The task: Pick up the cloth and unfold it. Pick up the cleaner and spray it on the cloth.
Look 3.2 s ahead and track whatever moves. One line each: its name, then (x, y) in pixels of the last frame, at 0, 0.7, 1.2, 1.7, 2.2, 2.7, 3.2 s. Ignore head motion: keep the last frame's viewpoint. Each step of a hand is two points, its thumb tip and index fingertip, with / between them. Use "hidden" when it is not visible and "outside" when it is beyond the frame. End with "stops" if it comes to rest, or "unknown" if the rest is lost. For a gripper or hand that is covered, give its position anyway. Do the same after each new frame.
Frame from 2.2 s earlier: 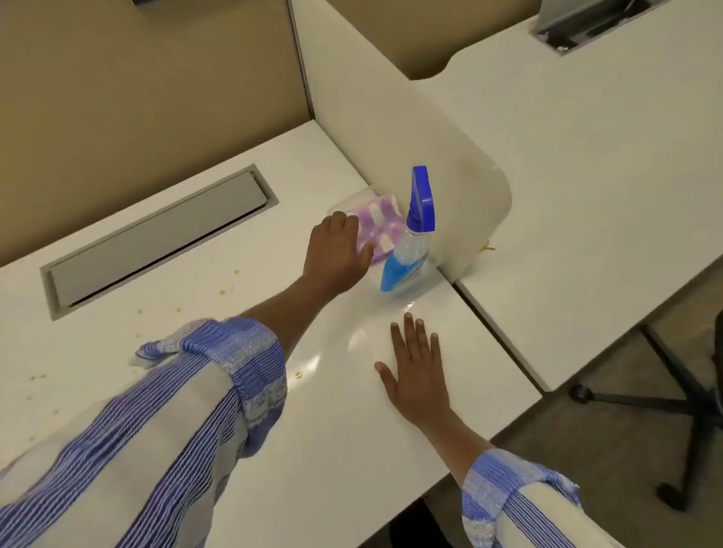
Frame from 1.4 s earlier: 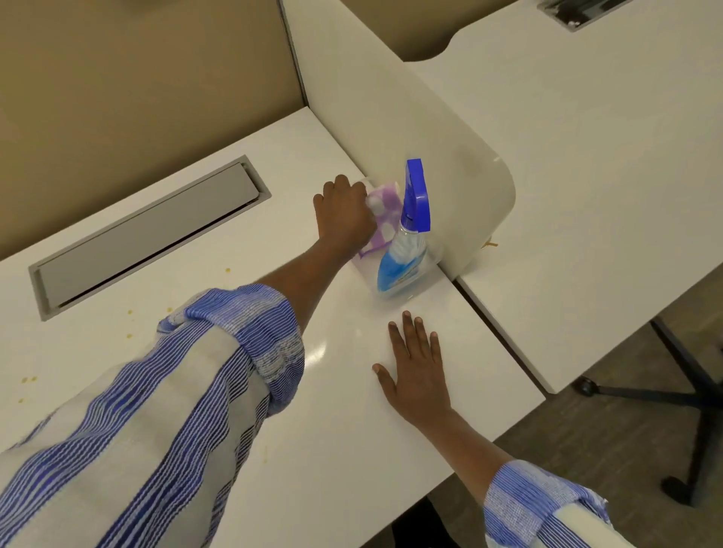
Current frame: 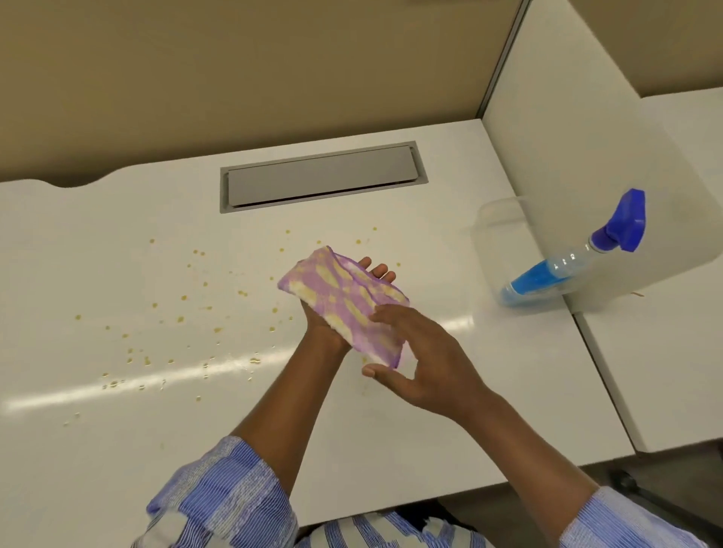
purple and white patterned cloth: (345, 302) (372, 293) (343, 286) (315, 280) (245, 300) (220, 317) (207, 302)
spray bottle of blue cleaner: (572, 261) (574, 258) (564, 226) (421, 295) (321, 337) (277, 354) (293, 379)
left hand: (318, 269)/(371, 267) (346, 255)/(378, 272) unknown
right hand: (368, 363)/(375, 319) (566, 232)/(611, 241) (560, 180)/(580, 164) (353, 232)/(367, 239) (253, 261)/(282, 279) (194, 289)/(231, 289) (234, 321)/(258, 322)

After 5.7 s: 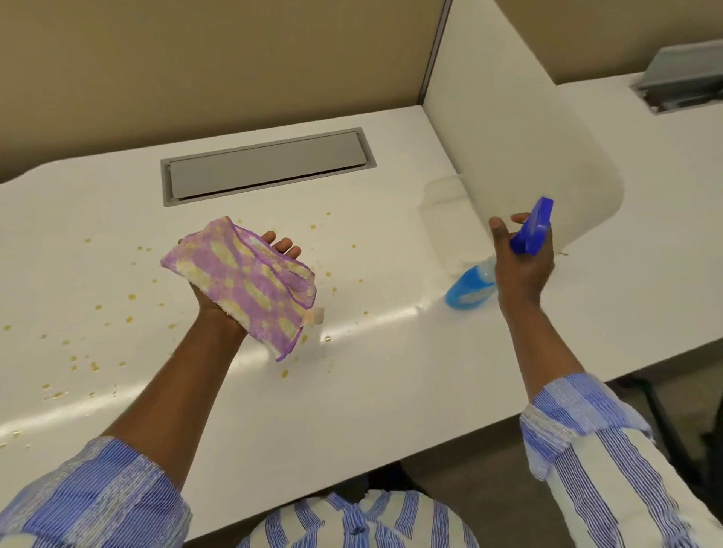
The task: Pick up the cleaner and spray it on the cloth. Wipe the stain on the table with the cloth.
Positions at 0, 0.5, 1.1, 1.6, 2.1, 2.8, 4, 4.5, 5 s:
purple and white patterned cloth: hidden hidden (256, 344) (362, 360) (382, 341) (334, 393) (318, 209) (349, 341) (312, 351)
spray bottle of blue cleaner: (497, 266) (503, 258) (519, 255) stops
right hand: (500, 218)/(516, 222) (501, 235)/(549, 227) (252, 366)/(266, 329) (384, 317)/(389, 303) (350, 341)/(368, 304) (319, 416)/(286, 402) (299, 208)/(295, 187) (334, 352)/(304, 343) (289, 362)/(269, 334)

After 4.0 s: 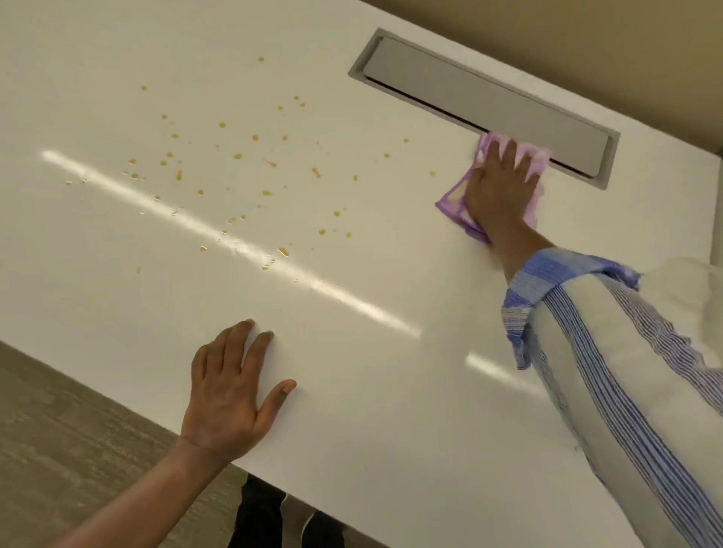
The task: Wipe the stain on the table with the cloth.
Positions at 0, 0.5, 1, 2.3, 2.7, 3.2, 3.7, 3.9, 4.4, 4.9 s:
purple and white patterned cloth: (497, 189) (420, 356) (373, 332) (355, 249) (232, 353) (118, 242) (393, 197) (309, 205) (408, 152) (254, 267)
left hand: (285, 373)/(260, 336) (285, 372)/(259, 335) (283, 370)/(259, 333) (147, 314)/(130, 286) (85, 274)/(63, 264) (87, 273)/(65, 265) (104, 278)/(64, 264) stops
right hand: (480, 171)/(492, 145) (394, 353)/(371, 316) (343, 322)/(346, 277) (331, 221)/(368, 199) (200, 360)/(181, 317) (76, 246)/(62, 210) (371, 184)/(376, 158) (282, 191)/(291, 155) (383, 136)/(396, 115) (226, 284)/(197, 259)

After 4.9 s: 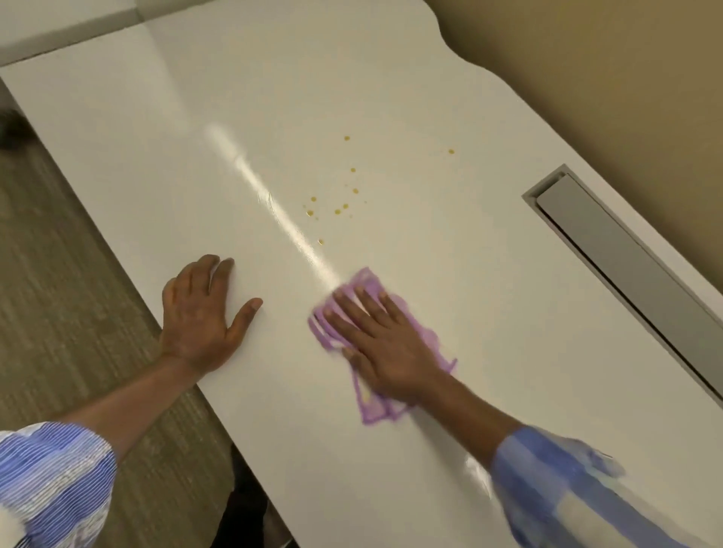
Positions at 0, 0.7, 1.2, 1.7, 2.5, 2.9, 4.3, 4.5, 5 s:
purple and white patterned cloth: (378, 345) (366, 382) (447, 290) (530, 352) (578, 462) outside (587, 505) (546, 410) (576, 367)
left hand: (252, 297)/(222, 266) (250, 295)/(222, 265) (251, 293)/(221, 262) (250, 294)/(222, 265) (331, 416)/(315, 370) (329, 412)/(313, 368) (330, 414)/(314, 370) (328, 415)/(313, 368) (333, 421)/(315, 373)
right hand: (348, 349)/(331, 313) (333, 375)/(322, 332) (428, 273)/(440, 241) (510, 331)/(516, 300) (566, 434)/(584, 403) outside/(374, 516) (564, 469)/(587, 437) (526, 378)/(563, 358) (564, 338)/(580, 310)

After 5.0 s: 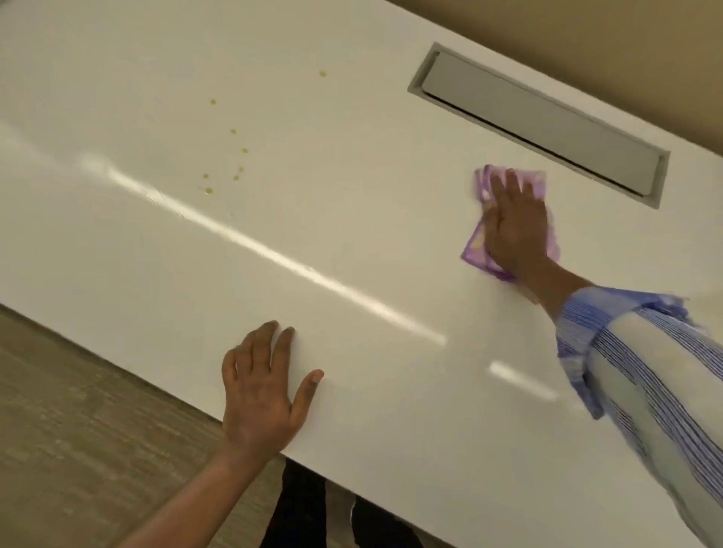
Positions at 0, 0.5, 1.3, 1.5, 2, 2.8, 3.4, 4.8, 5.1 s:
purple and white patterned cloth: (511, 223) (357, 315) (360, 186) (371, 97) (283, 173) (249, 170) (165, 231) (364, 80) (347, 186)
left hand: (313, 364)/(283, 334) (247, 305)/(231, 292) (145, 244)/(120, 235) (147, 244)/(122, 235) (146, 239)/(123, 237) (140, 235)/(113, 224) (126, 232)/(98, 216) (139, 239)/(96, 211) (144, 241)/(105, 212)
right hand: (491, 202)/(495, 171) (329, 327)/(298, 301) (335, 191)/(317, 169) (348, 78)/(356, 55) (254, 179)/(235, 164) (228, 188)/(197, 171) (119, 259)/(83, 240) (344, 58)/(359, 43) (323, 167)/(335, 139)

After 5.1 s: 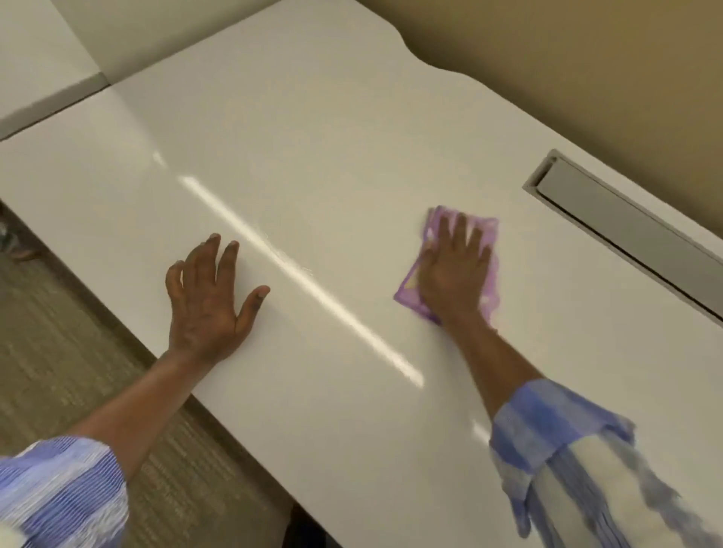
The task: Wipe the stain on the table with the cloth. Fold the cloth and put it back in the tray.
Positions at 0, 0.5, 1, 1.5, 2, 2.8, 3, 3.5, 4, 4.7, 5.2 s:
purple and white patterned cloth: (452, 268) (638, 442) outside (395, 457) (621, 541) outside outside outside outside stops
left hand: (260, 285)/(229, 248) (400, 472)/(372, 404) (400, 484)/(379, 416) (433, 434)/(413, 463) outside/(686, 518) outside outside outside outside outside outside
right hand: (434, 246)/(449, 221) (629, 419)/(649, 390) outside (459, 457)/(448, 411) outside/(688, 541) outside outside outside outside outside unknown

